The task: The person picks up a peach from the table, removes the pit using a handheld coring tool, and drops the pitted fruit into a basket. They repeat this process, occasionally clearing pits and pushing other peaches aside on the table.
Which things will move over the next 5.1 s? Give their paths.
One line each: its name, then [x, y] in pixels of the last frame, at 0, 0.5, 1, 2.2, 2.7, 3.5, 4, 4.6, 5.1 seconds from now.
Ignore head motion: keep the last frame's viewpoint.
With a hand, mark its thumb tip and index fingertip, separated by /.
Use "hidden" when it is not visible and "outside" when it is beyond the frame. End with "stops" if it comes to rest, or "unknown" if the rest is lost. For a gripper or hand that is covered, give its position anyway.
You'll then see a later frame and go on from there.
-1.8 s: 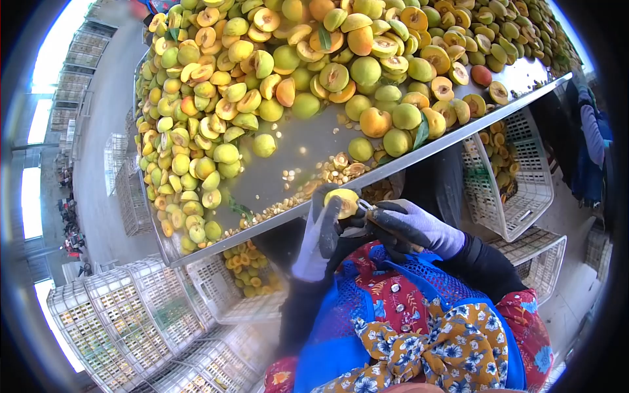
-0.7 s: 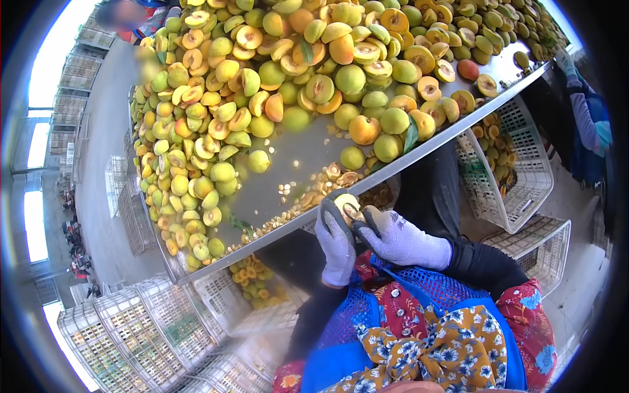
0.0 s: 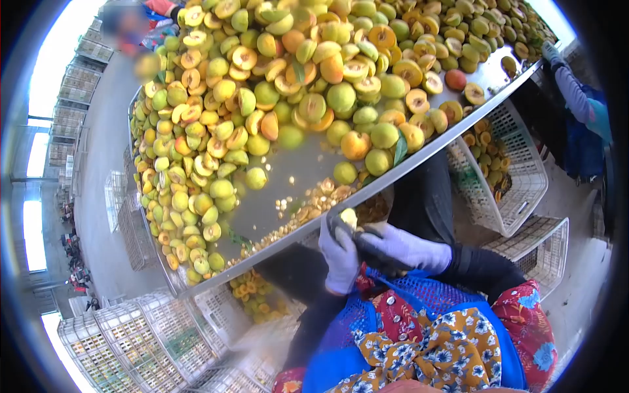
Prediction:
wooden-handled coring tool: [366, 232] [387, 245] [374, 242] [345, 225] [345, 235] [356, 236] [358, 232] [359, 237] [366, 235]
green peach half: [255, 178] [255, 178] [255, 178] [285, 195] [333, 225] [344, 230] [345, 225] [347, 228] [351, 225]
left hand: [337, 225]/[337, 208] [342, 219]/[348, 206] [361, 234]/[356, 217] [266, 195]/[282, 186] [311, 215]/[325, 208] [350, 234]/[342, 209] [329, 210]/[348, 212] [351, 222]/[351, 215] [350, 216]/[348, 212]
right hand: [364, 257]/[360, 247] [368, 225]/[368, 248] [368, 229]/[363, 246] [352, 237]/[356, 227] [345, 248]/[356, 235] [352, 244]/[358, 245] [352, 245]/[355, 237] [355, 242]/[358, 244] [360, 235]/[363, 253]

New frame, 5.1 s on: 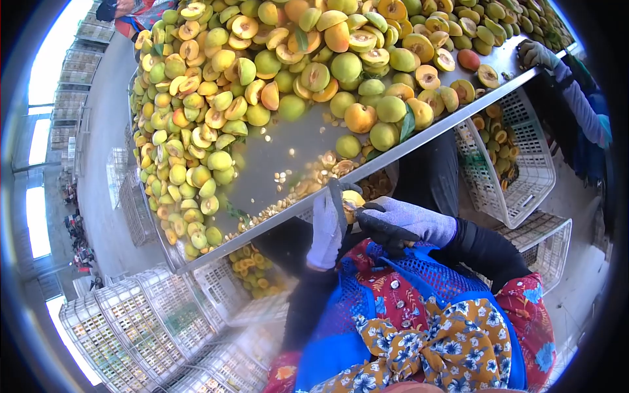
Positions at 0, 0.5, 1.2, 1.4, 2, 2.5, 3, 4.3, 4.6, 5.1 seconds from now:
wooden-handled coring tool: [368, 214] [377, 219] [394, 188] [408, 184] [388, 163] [372, 162] [348, 203] [374, 221] [377, 223] [390, 229]
orange peach half: [360, 117] [360, 117] [360, 117] [351, 112] [361, 172] [327, 181] [329, 198] [354, 205] [357, 203] [321, 213]
left hand: [351, 192]/[349, 188] [366, 199]/[362, 180] [361, 139]/[352, 108] [363, 140]/[360, 109] [369, 205]/[352, 166] [333, 193]/[328, 170] [303, 187]/[325, 173] [341, 195]/[357, 185] [358, 201]/[349, 182] [313, 209]/[298, 195]
right hand: [361, 213]/[364, 233] [371, 202]/[373, 226] [396, 202]/[388, 194] [407, 187]/[404, 202] [375, 173]/[371, 172] [367, 180]/[369, 169] [348, 217]/[363, 204] [367, 205]/[374, 230] [367, 204]/[374, 228] [374, 214]/[366, 233]

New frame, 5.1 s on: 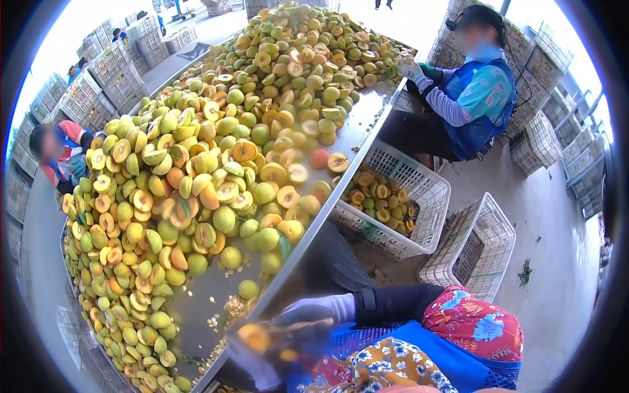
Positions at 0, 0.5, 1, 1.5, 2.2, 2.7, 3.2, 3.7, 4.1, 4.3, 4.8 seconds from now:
wooden-handled coring tool: [295, 327] [285, 310] [290, 305] [267, 314] [274, 325] [276, 324] stops
small green peach half: [249, 289] [249, 289] [242, 288] [260, 317] [265, 322] [268, 321] [261, 322] [266, 322] stops
left hand: [244, 336]/[229, 330] [220, 373]/[199, 373] [248, 289]/[230, 273] [232, 308]/[250, 305] [238, 321]/[255, 316] [253, 319]/[257, 315] [238, 322]/[246, 311] [243, 320]/[255, 307] stops
right hand: [276, 323]/[280, 337] [285, 316]/[294, 321] [294, 311]/[303, 313] [273, 324]/[277, 310] [280, 338]/[283, 326] [282, 333]/[285, 328] [283, 335]/[288, 322] [283, 332]/[290, 321] [286, 340]/[286, 329] [284, 338]/[283, 331] [279, 333]/[282, 330]

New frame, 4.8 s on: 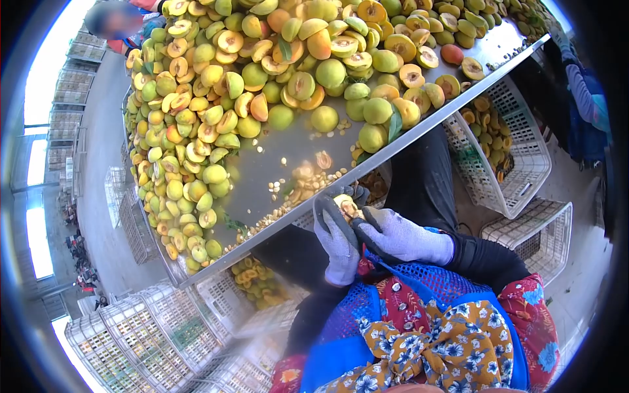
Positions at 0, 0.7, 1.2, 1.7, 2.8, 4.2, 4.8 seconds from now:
wooden-handled coring tool: [359, 214] [370, 221] [357, 229] [371, 114] [266, 111] [339, 220] [364, 239]
small green peach half: [345, 206] [347, 207] [322, 213] hidden hidden hidden hidden
pale yellow peach half: hidden hidden hidden hidden hidden [318, 210] [330, 205]
heap of peach halves: [293, 76] [293, 76] [293, 76] [293, 76] [299, 142] [290, 137] [290, 137]
left hand: [320, 201]/[339, 189] [328, 199]/[352, 194] [317, 208]/[312, 205] [194, 197]/[175, 188] [276, 168]/[253, 145] [299, 209]/[308, 195] [322, 208]/[317, 195]
right hand: [356, 227]/[357, 224] [364, 205]/[369, 233] [345, 215]/[346, 236] [370, 142]/[370, 122] [285, 122]/[270, 109] [337, 235]/[348, 226] [353, 251]/[350, 246]

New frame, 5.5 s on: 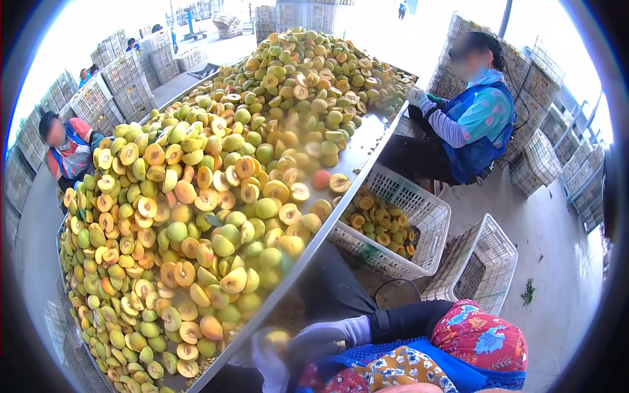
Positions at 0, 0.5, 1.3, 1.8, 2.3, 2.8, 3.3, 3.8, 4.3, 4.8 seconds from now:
wooden-handled coring tool: [310, 346] [280, 354] [286, 340] [287, 350] [290, 357] [291, 355] [304, 353] [293, 349] [287, 352] [284, 358]
pale yellow peach half: [277, 339] [249, 357] hidden hidden hidden hidden hidden hidden hidden hidden
yellow-orange peach half: [188, 351] [188, 351] [186, 356] [270, 356] [278, 355] [285, 347] [288, 347] outside hidden hidden
yellow peach half: [188, 367] [188, 367] [188, 367] [188, 367] [188, 367] [188, 367] [188, 367] [188, 367] [192, 355] [270, 357]
left hand: [266, 339]/[271, 332] [235, 365]/[231, 359] [189, 360]/[172, 356] [248, 358]/[261, 346] [262, 358]/[263, 349] [272, 350]/[274, 344] [271, 347]/[281, 337] outside [198, 357]/[180, 353] [249, 356]/[263, 347]
right hand: [293, 346]/[293, 355] [278, 348]/[288, 362] [284, 336]/[290, 348] [296, 359]/[297, 348] [294, 366]/[299, 362] [292, 353]/[308, 364] [297, 345]/[303, 357] [291, 341]/[293, 356] [291, 355]/[292, 361] [294, 368]/[296, 355]

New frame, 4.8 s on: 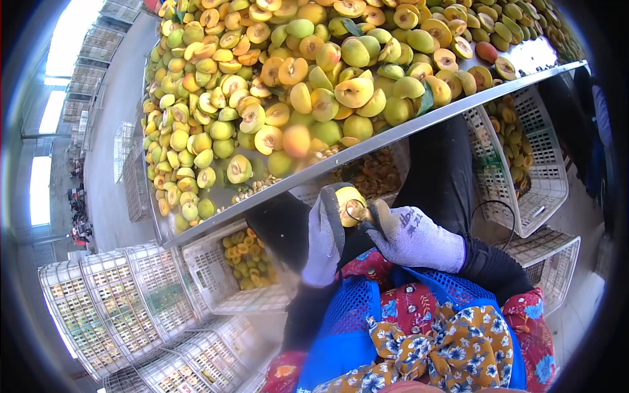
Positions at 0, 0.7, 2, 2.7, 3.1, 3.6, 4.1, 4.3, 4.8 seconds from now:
wooden-handled coring tool: [366, 214] [384, 224] [383, 198] [375, 184] [389, 183] [395, 171] [373, 211] stops
yellow peach half: [349, 205] [364, 202] [289, 221] hidden hidden hidden hidden hidden hidden
yellow-green peach half: [239, 169] [239, 169] [239, 169] [238, 169] [242, 179] [346, 202] [347, 197] [348, 204] [358, 203]
left hand: [326, 191]/[348, 189] [348, 191]/[359, 186] [273, 215]/[266, 214] [248, 165]/[231, 159] [246, 174]/[241, 171] [344, 190]/[348, 187] [343, 192]/[345, 186] [338, 197]/[339, 185] [343, 199]/[348, 188]
right hand: [368, 235]/[380, 219] [380, 208]/[381, 232] [384, 183]/[371, 203] [379, 189]/[371, 170] [389, 174]/[376, 172] [394, 180]/[399, 185] [375, 230]/[386, 215] [374, 229]/[385, 215] [368, 232]/[372, 228]

